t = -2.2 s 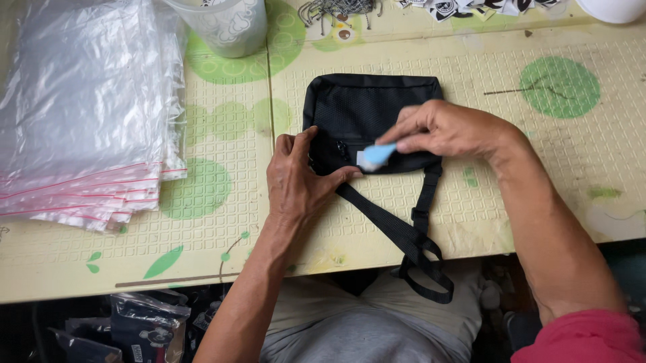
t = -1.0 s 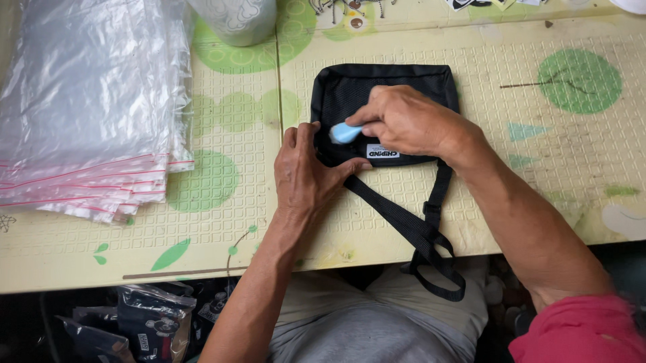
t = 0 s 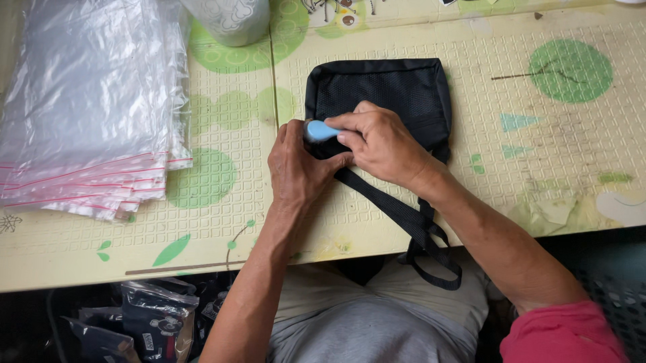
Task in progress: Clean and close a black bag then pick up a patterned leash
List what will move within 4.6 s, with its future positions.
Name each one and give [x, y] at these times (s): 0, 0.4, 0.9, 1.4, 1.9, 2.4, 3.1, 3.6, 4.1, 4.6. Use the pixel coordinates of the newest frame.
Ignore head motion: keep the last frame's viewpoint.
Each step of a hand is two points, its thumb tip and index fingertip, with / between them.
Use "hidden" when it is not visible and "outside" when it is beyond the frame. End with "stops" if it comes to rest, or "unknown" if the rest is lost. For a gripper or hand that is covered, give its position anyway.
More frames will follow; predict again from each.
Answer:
light blue cleaning brush: [338, 130] [455, 141] [486, 155] [453, 162] [351, 161] [414, 166] [466, 153] [465, 147] [404, 154] [339, 134]
left hand: [356, 161]/[310, 130] [358, 158]/[316, 132] [347, 140]/[330, 142] [352, 138]/[335, 144] [347, 125]/[338, 133] [350, 128]/[337, 132] [354, 131]/[335, 138] [352, 142]/[342, 147] [349, 162]/[308, 91] [337, 164]/[291, 88]
right hand: [340, 135]/[325, 125] [457, 149]/[446, 134] [491, 168]/[482, 138] [457, 173]/[452, 145] [358, 172]/[344, 156] [417, 180]/[408, 157] [481, 169]/[466, 146] [469, 160]/[463, 139] [406, 165]/[397, 143] [349, 140]/[333, 130]

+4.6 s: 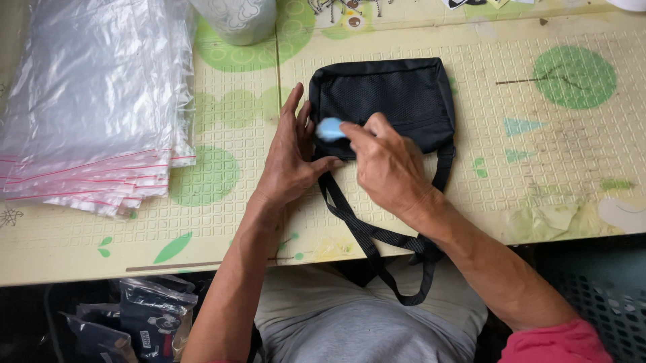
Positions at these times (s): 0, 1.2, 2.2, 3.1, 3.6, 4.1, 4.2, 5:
light blue cleaning brush: [345, 134] [381, 66] [374, 62] [371, 61] [347, 62] [345, 65] [345, 65] [345, 80]
left hand: [343, 164]/[299, 88] [322, 85]/[316, 75] [328, 84]/[310, 75] [318, 108]/[327, 78] [317, 106]/[320, 69] [337, 82]/[326, 73] [334, 82]/[325, 73] [320, 93]/[302, 77]
right hand: [356, 141]/[340, 130] [379, 72]/[372, 51] [371, 67]/[366, 51] [348, 74]/[364, 71] [335, 72]/[341, 87] [340, 81]/[341, 91] [339, 79]/[342, 91] [341, 82]/[335, 65]

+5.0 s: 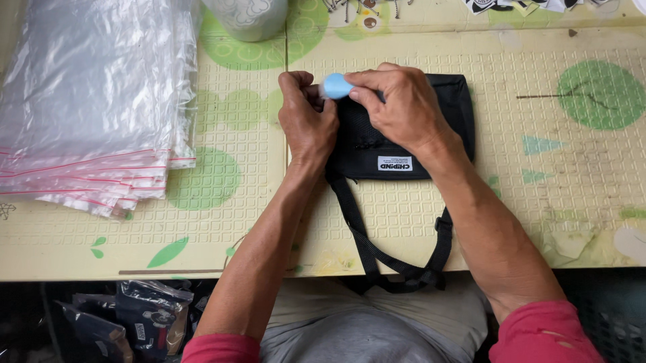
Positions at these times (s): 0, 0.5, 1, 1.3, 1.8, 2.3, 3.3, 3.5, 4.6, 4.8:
light blue cleaning brush: [355, 89] [412, 59] [504, 50] [490, 60] [471, 102] [497, 88] [476, 73] [480, 65] [473, 71] [471, 74]
left hand: [327, 100]/[309, 83] [329, 99]/[321, 75] [327, 97]/[332, 79] [410, 84]/[403, 63] [420, 80]/[434, 72] [437, 81]/[438, 71] [441, 69]/[434, 76] [444, 69]/[436, 75] [448, 63]/[436, 81] [439, 66]/[429, 85]
right hand: [351, 91]/[345, 73] [407, 65]/[409, 49] [510, 61]/[507, 71] [492, 63]/[484, 60] [466, 106]/[462, 89] [491, 93]/[489, 78] [468, 76]/[470, 87] [468, 74]/[493, 94] [468, 75]/[470, 78] [467, 75]/[465, 78]

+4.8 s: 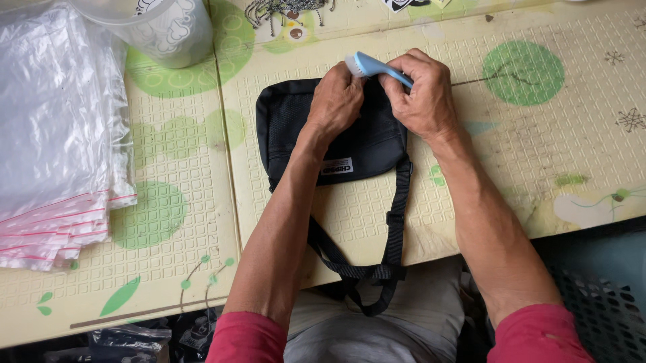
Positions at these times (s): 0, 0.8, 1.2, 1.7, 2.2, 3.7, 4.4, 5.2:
light blue cleaning brush: [390, 72] [428, 58] [413, 95] [415, 94] [442, 65] [403, 98] [418, 98] hidden
left hand: [361, 68]/[358, 86] [366, 66]/[363, 86] [369, 70]/[360, 88] [372, 69]/[364, 84] [385, 95]/[382, 62] [409, 128]/[391, 94] [394, 84]/[386, 89] [363, 101]/[352, 58]
right hand: [386, 74]/[385, 76] [419, 54]/[420, 39] [405, 97]/[407, 88] [406, 92]/[405, 84] [410, 85]/[436, 87] [400, 106]/[403, 106] [417, 103]/[409, 93] [354, 92]/[348, 90]

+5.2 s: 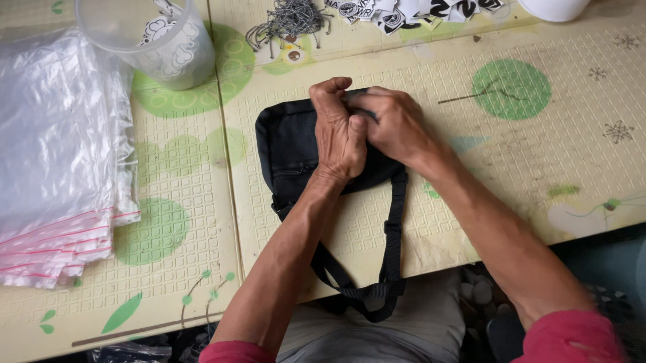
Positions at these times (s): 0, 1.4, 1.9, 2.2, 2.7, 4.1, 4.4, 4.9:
black shoulder bag: [331, 143] [330, 143] [329, 145] [328, 143] [330, 144] [322, 148] [324, 148] [318, 150]
light blue cleaning brush: hidden [408, 85] [434, 224] [402, 172] [334, 227] [433, 179] [421, 183] [421, 183]
left hand: [356, 121]/[346, 81] [374, 107]/[358, 91] [375, 108]/[358, 100] [373, 107]/[359, 95] [358, 85]/[353, 104] [309, 169]/[300, 180] [309, 165]/[309, 168] [306, 152]/[309, 166]
right hand: [349, 112]/[343, 110] [412, 86]/[403, 92] [451, 225]/[423, 228] [403, 173]/[394, 160] [337, 224]/[320, 229] [421, 173]/[434, 162] [297, 213]/[298, 213] [276, 207]/[280, 203]

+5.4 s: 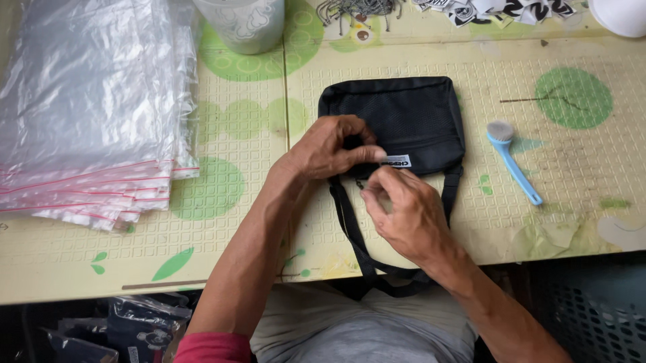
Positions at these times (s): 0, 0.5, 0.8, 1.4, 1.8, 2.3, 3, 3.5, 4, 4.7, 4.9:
right hand: [365, 190]/[372, 192] [443, 194]/[435, 189] [420, 162]/[425, 166] [426, 187]/[405, 179] [409, 162]/[410, 159] [439, 132]/[448, 111] [439, 169]/[431, 165] [440, 193]/[448, 172] [428, 253]/[433, 246] [461, 181]/[467, 173] [435, 163]/[440, 155]

